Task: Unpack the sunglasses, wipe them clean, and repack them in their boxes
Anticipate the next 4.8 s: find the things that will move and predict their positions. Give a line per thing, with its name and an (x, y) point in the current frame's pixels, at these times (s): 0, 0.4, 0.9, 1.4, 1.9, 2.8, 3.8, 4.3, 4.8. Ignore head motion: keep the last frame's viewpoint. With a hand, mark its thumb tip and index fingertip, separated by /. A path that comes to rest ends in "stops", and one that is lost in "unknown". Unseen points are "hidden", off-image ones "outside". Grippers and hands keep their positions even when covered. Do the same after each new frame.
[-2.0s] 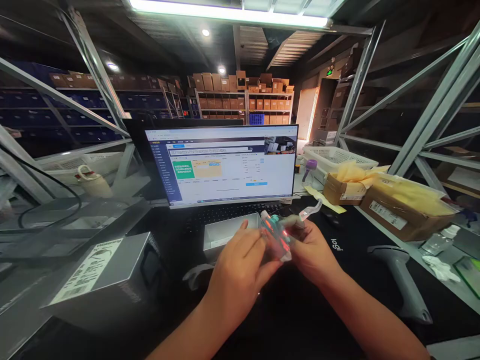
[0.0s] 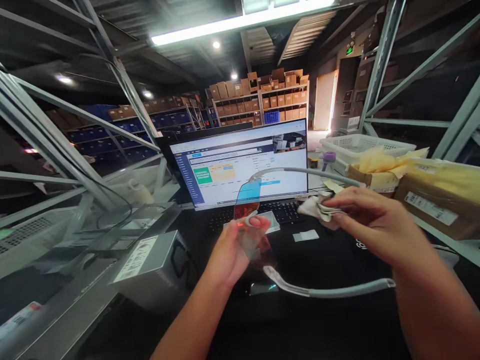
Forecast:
mirrored sunglasses with clear arms: (253, 222) (267, 225) (272, 228) (264, 236) (258, 232) (259, 232) (266, 234) (265, 234) (262, 231)
crumpled white wipe: (318, 210) (270, 227) (276, 232) (268, 267) (286, 246) (280, 277) (280, 251) (263, 239) (262, 262)
left hand: (236, 218)/(254, 225) (261, 225)/(273, 223) (266, 222)/(276, 228) (259, 223)/(272, 232) (244, 224)/(263, 232) (248, 221)/(263, 231) (256, 223)/(271, 230) (256, 224)/(270, 229) (255, 225)/(272, 232)
right hand: (331, 215)/(325, 208) (275, 253)/(259, 248) (283, 247)/(271, 253) (286, 272)/(268, 279) (304, 241)/(290, 239) (285, 278)/(283, 284) (292, 256)/(284, 267) (276, 253)/(261, 251) (271, 277)/(269, 280)

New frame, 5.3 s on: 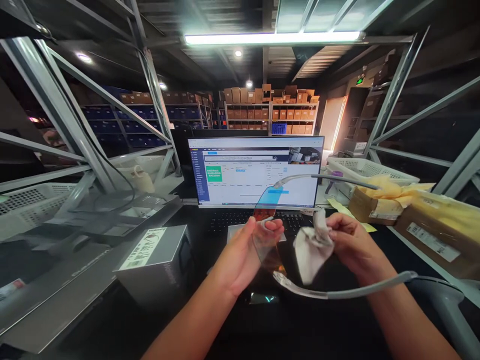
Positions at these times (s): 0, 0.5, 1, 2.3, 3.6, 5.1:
mirrored sunglasses with clear arms: (267, 226) (303, 257) (297, 257) (295, 254) (291, 234) (301, 234)
crumpled white wipe: (312, 248) (298, 235) (294, 251) (295, 241) (343, 219) (332, 208)
left hand: (257, 214)/(271, 225) (293, 242)/(309, 249) (291, 240)/(292, 259) (293, 243)/(298, 258) (290, 251)/(285, 250) (295, 255)/(295, 252)
right hand: (328, 233)/(327, 228) (308, 249)/(298, 248) (302, 271)/(290, 282) (305, 251)/(297, 253) (360, 233)/(365, 224) (344, 215)/(339, 207)

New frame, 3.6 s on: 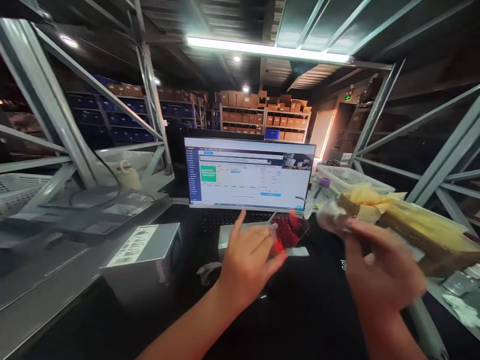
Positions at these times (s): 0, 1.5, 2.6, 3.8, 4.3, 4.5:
mirrored sunglasses with clear arms: (285, 231) (293, 232) (274, 226) (283, 275) (276, 246) (281, 253)
crumpled white wipe: (331, 218) (322, 210) (301, 218) hidden (287, 271) (290, 275)
left hand: (284, 247)/(278, 246) (287, 252)/(287, 249) (274, 235)/(271, 236) (274, 261)/(304, 241) (275, 249)/(287, 219) (279, 250)/(289, 238)
right hand: (345, 231)/(349, 223) (331, 216)/(328, 209) (313, 212)/(311, 212) (283, 264)/(272, 261) (292, 265)/(300, 257) (288, 271)/(302, 260)

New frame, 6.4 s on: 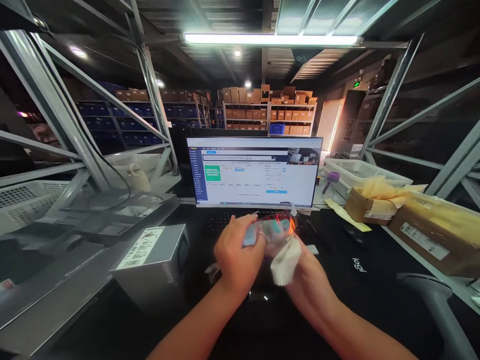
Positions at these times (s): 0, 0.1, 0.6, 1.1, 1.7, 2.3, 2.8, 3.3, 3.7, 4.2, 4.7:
mirrored sunglasses with clear arms: (270, 230) (275, 229) (284, 227) (281, 231) (282, 227) (288, 236) (284, 237) (302, 251) (306, 250) (301, 244) (288, 240)
crumpled white wipe: (285, 258) (278, 263) (281, 257) (315, 227) (280, 252) (309, 223) (291, 245) (293, 253) (295, 252) (303, 230) (283, 236)
left hand: (254, 230)/(258, 220) (261, 234)/(262, 224) (288, 248)/(276, 220) (267, 240)/(273, 219) (275, 243)/(271, 220) (272, 246)/(281, 223) (272, 240)/(274, 218) (280, 256)/(291, 223) (280, 258)/(289, 220) (279, 251)/(282, 215) (275, 246)/(275, 214)
right hand: (285, 241)/(278, 231) (275, 249)/(280, 228) (280, 255)/(298, 236) (317, 222)/(318, 216) (279, 254)/(302, 255) (317, 215)/(320, 219) (301, 242)/(289, 226) (295, 250)/(292, 242) (304, 233)/(297, 234) (309, 230)/(304, 226) (287, 248)/(291, 241)

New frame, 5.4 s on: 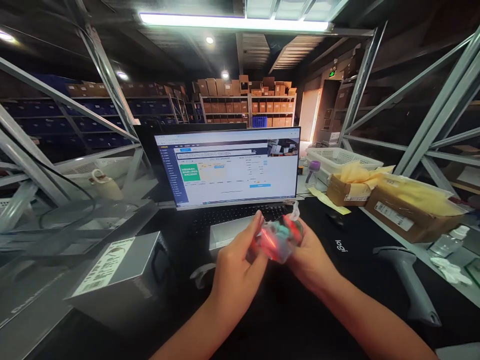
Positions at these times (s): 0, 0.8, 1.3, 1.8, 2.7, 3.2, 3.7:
mirrored sunglasses with clear arms: (277, 238) (248, 226) (273, 238) (318, 175) (339, 173) hidden hidden
crumpled white wipe: (281, 238) (286, 253) (310, 257) stops
white paper strip: hidden hidden (296, 242) (296, 242) (302, 240) (267, 261) (268, 244)
left hand: (261, 247)/(259, 213) (239, 233)/(235, 200) (249, 246)/(264, 213) (269, 240)/(265, 215) (302, 242)/(297, 234) (258, 258)/(261, 248) (261, 241)/(263, 239)
right hand: (279, 244)/(281, 224) (292, 257)/(291, 245) (299, 228)/(289, 205) (351, 191)/(348, 191) (360, 184)/(358, 188) unknown

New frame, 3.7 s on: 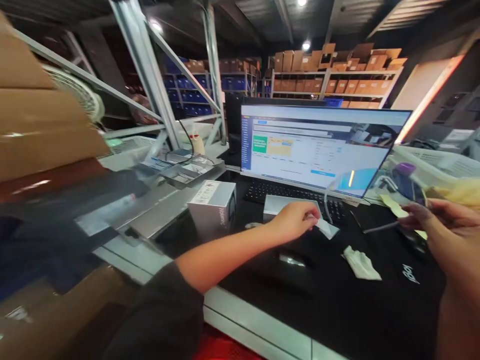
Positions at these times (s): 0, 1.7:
white paper strip: (326, 228) (390, 305)
left hand: (317, 223)/(318, 223) (308, 235)/(302, 232)

